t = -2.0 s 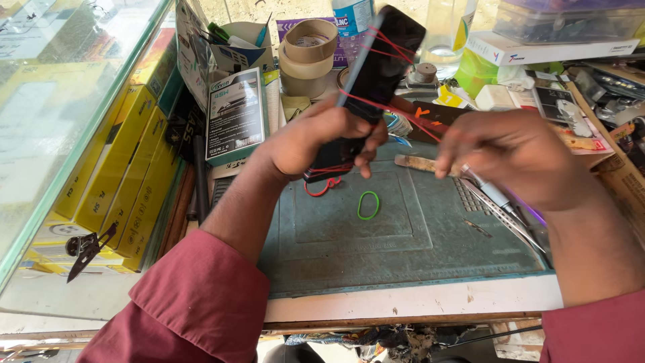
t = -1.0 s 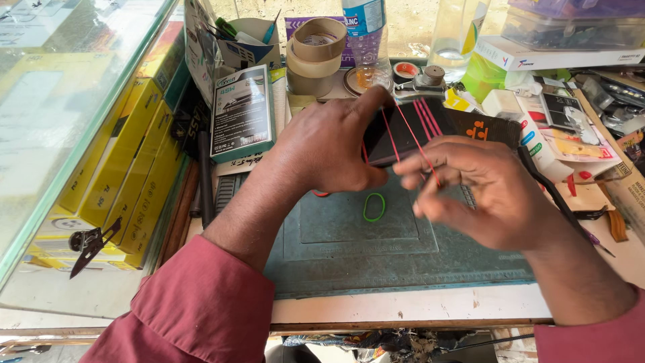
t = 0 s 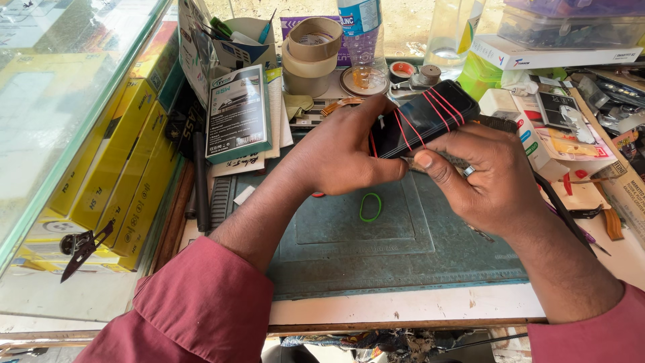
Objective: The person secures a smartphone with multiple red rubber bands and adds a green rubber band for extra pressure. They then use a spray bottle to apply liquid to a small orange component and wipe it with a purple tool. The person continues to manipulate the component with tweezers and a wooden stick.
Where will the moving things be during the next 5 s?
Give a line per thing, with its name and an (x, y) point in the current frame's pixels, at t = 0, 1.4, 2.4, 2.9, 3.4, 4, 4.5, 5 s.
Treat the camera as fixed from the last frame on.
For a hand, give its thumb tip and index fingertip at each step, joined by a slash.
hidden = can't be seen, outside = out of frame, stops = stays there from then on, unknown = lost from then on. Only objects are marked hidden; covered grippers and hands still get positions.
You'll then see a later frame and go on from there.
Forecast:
black smartphone with red bands: (401, 129) (439, 142) (385, 121) (389, 121) (389, 134) (392, 150) (393, 132) (392, 190)
red rubber band: (408, 128) (420, 142) (397, 121) (402, 122) (410, 135) (412, 155) (417, 144) (404, 207)
left hand: (401, 170)/(393, 115) (398, 197)/(458, 95) (374, 161)/(384, 80) (376, 163)/(387, 79) (379, 179)/(402, 86) (377, 185)/(418, 88) (374, 150)/(397, 81) (359, 199)/(392, 156)
right hand: (418, 159)/(419, 154) outside/(502, 60) (414, 162)/(419, 149) (447, 129)/(462, 124) (447, 116)/(430, 105) (430, 141)/(419, 119) (438, 136)/(431, 113) (426, 192)/(421, 178)

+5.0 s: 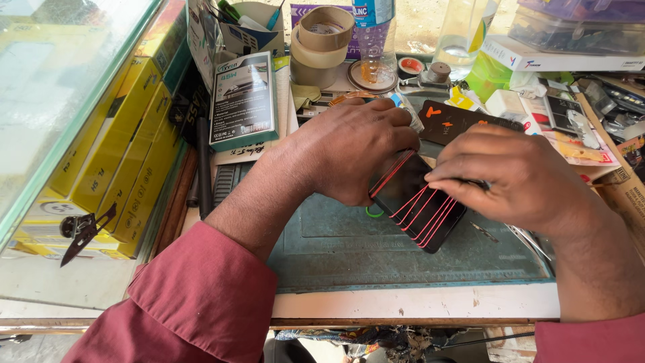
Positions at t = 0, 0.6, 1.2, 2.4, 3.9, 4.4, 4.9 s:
black smartphone with red bands: (403, 188) (403, 192) (417, 108) (412, 157) (395, 151) stops
red rubber band: (415, 205) (416, 208) (426, 143) (411, 199) (392, 183) stops
left hand: (368, 195)/(405, 152) (365, 209)/(414, 157) (407, 92)/(354, 55) (436, 123)/(422, 78) (403, 107)/(439, 73) (387, 88)/(430, 72) (394, 93)/(433, 86)
right hand: (438, 191)/(434, 175) (450, 189)/(437, 170) (429, 158)/(438, 124) (412, 204)/(433, 191) (431, 184)/(441, 167) (422, 198)/(432, 180) (426, 192)/(436, 178)

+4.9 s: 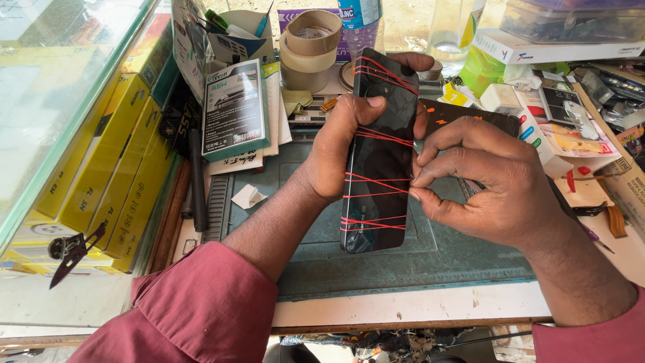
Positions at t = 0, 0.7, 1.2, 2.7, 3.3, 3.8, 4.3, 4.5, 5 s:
black smartphone with red bands: (380, 151) (375, 149) (369, 149) (393, 108) (378, 84) stops
red rubber band: (378, 186) (375, 181) (370, 183) (401, 136) (391, 107) (388, 107) (388, 111) stops
left hand: (376, 98)/(417, 90) (364, 97)/(409, 55) (361, 103)/(404, 52) (389, 82)/(352, 33) (356, 55)/(317, 18) (352, 56)/(316, 19) (355, 57)/(321, 21) stops
right hand: (415, 195)/(423, 180) (417, 195)/(421, 182) (412, 203)/(410, 185) (445, 134)/(427, 118) (445, 133)/(450, 115) (443, 137)/(451, 117) (441, 144)/(447, 122) (439, 150)/(444, 128) (440, 150)/(445, 121)

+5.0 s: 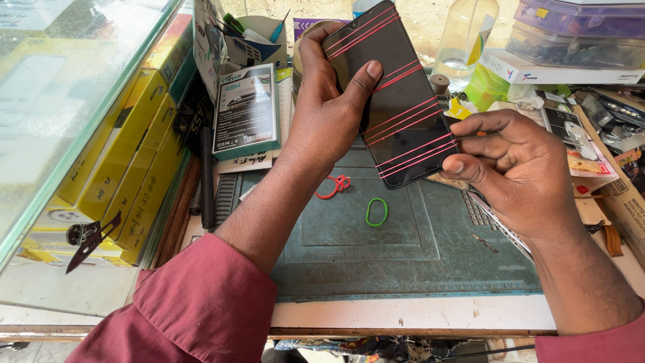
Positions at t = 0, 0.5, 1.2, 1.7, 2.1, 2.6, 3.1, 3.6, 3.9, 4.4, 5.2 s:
black smartphone with red bands: (394, 97) (404, 111) (409, 113) (420, 124) (456, 95) (457, 98) (467, 88) (466, 91) (464, 91) stops
red rubber band: (403, 121) (413, 140) (416, 144) (422, 156) (446, 134) (445, 137) (447, 133) (444, 135) stops
left hand: (378, 64)/(344, 25) (400, 80)/(369, 36) (382, 73)/(375, 32) (394, 85)/(401, 37) (395, 103)/(409, 51) (408, 96)/(429, 77) (405, 101)/(433, 86) (404, 103)/(434, 97) (403, 101)/(437, 99) (401, 105)/(435, 104) (395, 98)/(432, 106)
right hand: (453, 160)/(459, 132) (453, 152)/(461, 117) (449, 153)/(459, 128) (447, 156)/(453, 102) (473, 135)/(492, 82) (473, 133)/(481, 89) (473, 135)/(501, 90) (469, 136)/(502, 92) (469, 136)/(500, 94) (467, 139)/(497, 96) (466, 137)/(515, 100)

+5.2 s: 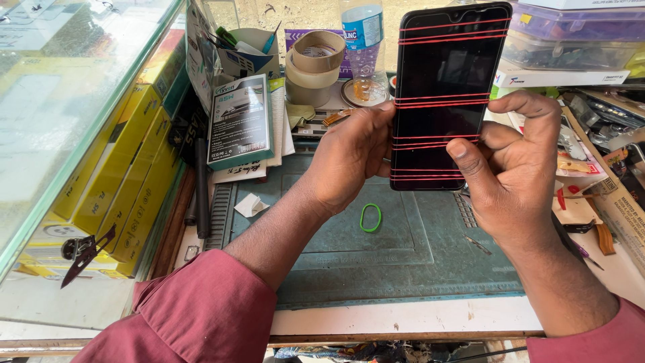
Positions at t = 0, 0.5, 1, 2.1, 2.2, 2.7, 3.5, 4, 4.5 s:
black smartphone with red bands: (444, 99) (441, 104) (441, 103) (456, 92) (460, 87) (454, 92) (453, 95) (454, 94) (457, 89)
red rubber band: (429, 142) (430, 145) (428, 145) (442, 134) (444, 130) (440, 133) (441, 133) (448, 128) (449, 127)
left hand: (382, 105)/(420, 111) (385, 108)/(419, 112) (380, 108)/(416, 108) (390, 93)/(416, 85) (394, 94)/(413, 83) (402, 102)/(418, 105) (404, 99)/(415, 108) (421, 127)/(421, 141) (400, 115)/(426, 114)
right hand: (452, 141)/(497, 105) (456, 146)/(497, 109) (455, 147)/(496, 110) (469, 136)/(511, 100) (470, 131)/(513, 97) (463, 134)/(507, 95) (467, 133)/(508, 98) (467, 134)/(502, 95) (471, 131)/(509, 99)

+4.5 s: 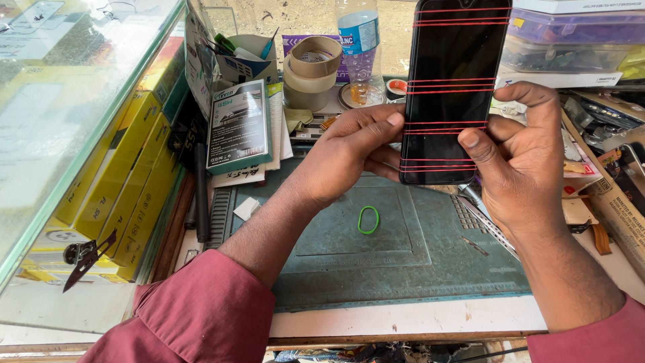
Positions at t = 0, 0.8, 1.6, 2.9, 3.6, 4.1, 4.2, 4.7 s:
black smartphone with red bands: (451, 91) (450, 96) (440, 91) (478, 88) (477, 87) (399, 142) (397, 143) (394, 155)
red rubber band: (444, 128) (443, 133) (434, 130) (458, 110) (453, 113) (395, 180) (392, 181) (387, 190)
left hand: (396, 117)/(421, 116) (399, 124)/(425, 118) (395, 110)/(413, 122) (413, 151)/(412, 130) (412, 150)/(406, 105) (318, 70)/(395, 75) (324, 75)/(399, 75) (346, 89)/(415, 80)
right hand: (466, 132)/(502, 100) (463, 137)/(497, 109) (473, 136)/(487, 131) (492, 112)/(475, 93) (485, 116)/(470, 100) (423, 176)/(408, 154) (420, 177)/(406, 158) (422, 188)/(421, 177)

